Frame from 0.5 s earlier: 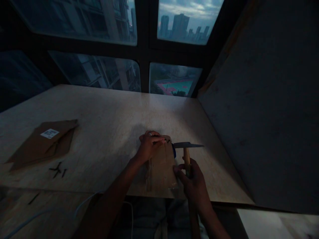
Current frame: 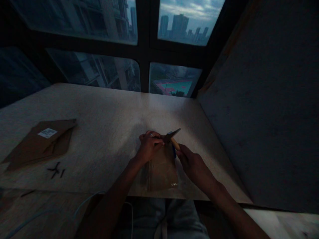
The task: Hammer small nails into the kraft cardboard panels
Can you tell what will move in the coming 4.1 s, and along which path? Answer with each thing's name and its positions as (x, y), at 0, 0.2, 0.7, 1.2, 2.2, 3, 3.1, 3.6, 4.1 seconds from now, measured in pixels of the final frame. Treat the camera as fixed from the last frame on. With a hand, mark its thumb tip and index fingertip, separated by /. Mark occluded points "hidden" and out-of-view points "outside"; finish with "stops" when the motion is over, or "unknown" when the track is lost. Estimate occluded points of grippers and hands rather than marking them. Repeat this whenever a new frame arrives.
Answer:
wooden-handled hammer: (176, 145) (183, 140) (184, 150) (187, 151) (188, 152) (186, 146) (192, 143) (191, 141) (188, 146)
taped kraft cardboard panel: (162, 166) (162, 166) (162, 166) (162, 166) (170, 169) stops
left hand: (164, 142)/(166, 143) (164, 142)/(166, 143) (164, 142)/(166, 142) (163, 139)/(166, 139) (171, 143)/(173, 143) (169, 145)/(171, 145) (169, 144)/(171, 144) (169, 145)/(171, 145) (163, 142)/(167, 131)
right hand: (180, 150)/(175, 145) (183, 146)/(177, 143) (174, 160)/(179, 155) (177, 161)/(181, 155) (180, 162)/(183, 157) (187, 153)/(183, 153) (190, 151)/(186, 150) (191, 149)/(187, 147) (187, 153)/(183, 151)

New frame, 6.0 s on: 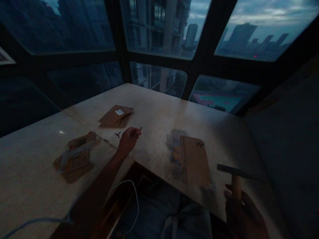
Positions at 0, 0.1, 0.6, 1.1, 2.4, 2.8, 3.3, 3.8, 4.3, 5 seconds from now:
wooden-handled hammer: (236, 187) (237, 186) (227, 176) (220, 174) (221, 149) (221, 149) (216, 150) (223, 149) (217, 158) (216, 162)
small black nail: (141, 129) (158, 129) (196, 139) (197, 143) (197, 145) (197, 144) (197, 145) (197, 145) (196, 147) (200, 147)
left hand: (139, 132)/(140, 131) (157, 132)/(157, 128) (196, 141)/(196, 140) (194, 142)/(196, 142) (194, 146)/(197, 147) (195, 146)/(198, 148) (195, 146)/(196, 147) (195, 146)/(196, 147) (196, 148)/(199, 143) (197, 148)/(200, 148)
right hand: (227, 190)/(225, 188) (228, 189)/(225, 187) (219, 178)/(216, 177) (211, 176)/(210, 178) (220, 156)/(214, 153) (220, 154)/(214, 154) (216, 155)/(210, 154) (222, 155)/(216, 154) (209, 163)/(210, 161) (204, 164)/(208, 165)

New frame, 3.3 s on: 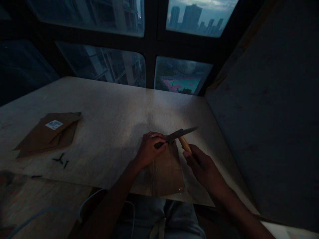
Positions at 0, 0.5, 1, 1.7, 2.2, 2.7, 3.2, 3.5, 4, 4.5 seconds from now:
wooden-handled hammer: (185, 145) (192, 142) (188, 152) stops
left hand: (165, 143)/(167, 143) (166, 143)/(167, 144) (167, 145)/(169, 139) (168, 145)/(171, 143) (169, 143)/(171, 142) (169, 143)/(171, 141) (171, 146)/(173, 139) (174, 144)/(175, 141) (173, 142)/(176, 142) (172, 143)/(175, 145)
right hand: (185, 152)/(180, 149) (191, 150)/(186, 148) (181, 160)/(182, 155) (177, 163)/(181, 159) (176, 163)/(181, 160) (176, 163)/(181, 159) (176, 163)/(181, 161) (177, 163)/(181, 159) (177, 163)/(181, 159) (177, 163)/(182, 162)

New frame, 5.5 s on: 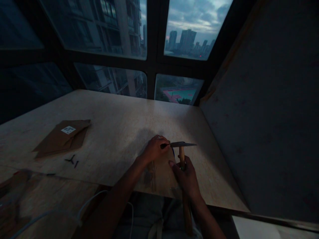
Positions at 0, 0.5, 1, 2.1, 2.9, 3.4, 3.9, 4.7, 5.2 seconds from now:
wooden-handled hammer: (182, 155) (187, 149) (185, 144) (183, 148) (186, 153) (192, 163) (198, 173) (197, 172) (196, 171)
small black nail: (76, 164) (76, 164) (76, 164) (76, 164) (76, 164) (76, 164) (90, 158) (162, 142) (164, 145)
left hand: (169, 146)/(171, 146) (168, 146)/(169, 146) (168, 146)/(169, 147) (165, 148)/(166, 145) (136, 138)/(141, 137) (69, 171)/(72, 170) (90, 157)/(92, 158) (162, 143)/(161, 143) (163, 144)/(165, 145)
right hand: (172, 162)/(177, 161) (185, 155)/(182, 158) (182, 151)/(180, 150) (176, 155)/(179, 154) (177, 159)/(181, 155) unknown

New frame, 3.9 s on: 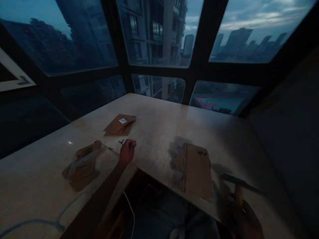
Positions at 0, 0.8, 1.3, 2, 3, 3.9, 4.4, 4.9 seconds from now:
wooden-handled hammer: (239, 195) (236, 192) (235, 190) (241, 189) (222, 155) (215, 156) (220, 154) (221, 149)
small black nail: (134, 143) (196, 146) (198, 150) stops
left hand: (135, 142)/(136, 144) (196, 147)/(195, 147) (196, 148)/(198, 150) (198, 151)/(199, 152) (198, 152)/(201, 153) (197, 152)/(197, 154) stops
right hand: (230, 200)/(227, 198) (228, 194)/(226, 192) (226, 191)/(226, 193) (234, 189)/(232, 190) (218, 160)/(215, 159) (213, 163)/(210, 161) (217, 160)/(214, 155) (219, 156)/(216, 156)

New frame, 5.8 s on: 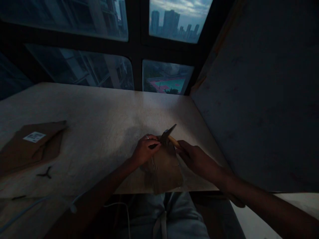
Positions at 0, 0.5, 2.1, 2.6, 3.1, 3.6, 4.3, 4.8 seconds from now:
wooden-handled hammer: (174, 141) (182, 136) (189, 169) (187, 171) (186, 172) (205, 165) (190, 153) (187, 151)
small black nail: (19, 197) (19, 197) hidden outside (62, 176) (148, 146) (159, 138) (161, 139)
left hand: (160, 143)/(161, 145) (160, 143)/(161, 144) (23, 188)/(15, 185) (2, 209)/(14, 203) (72, 157)/(78, 160) (152, 145)/(148, 142) (158, 139)/(160, 138) (157, 141)/(164, 138)
right hand: (177, 149)/(174, 148) (183, 144)/(181, 146) (190, 193)/(184, 173) unknown

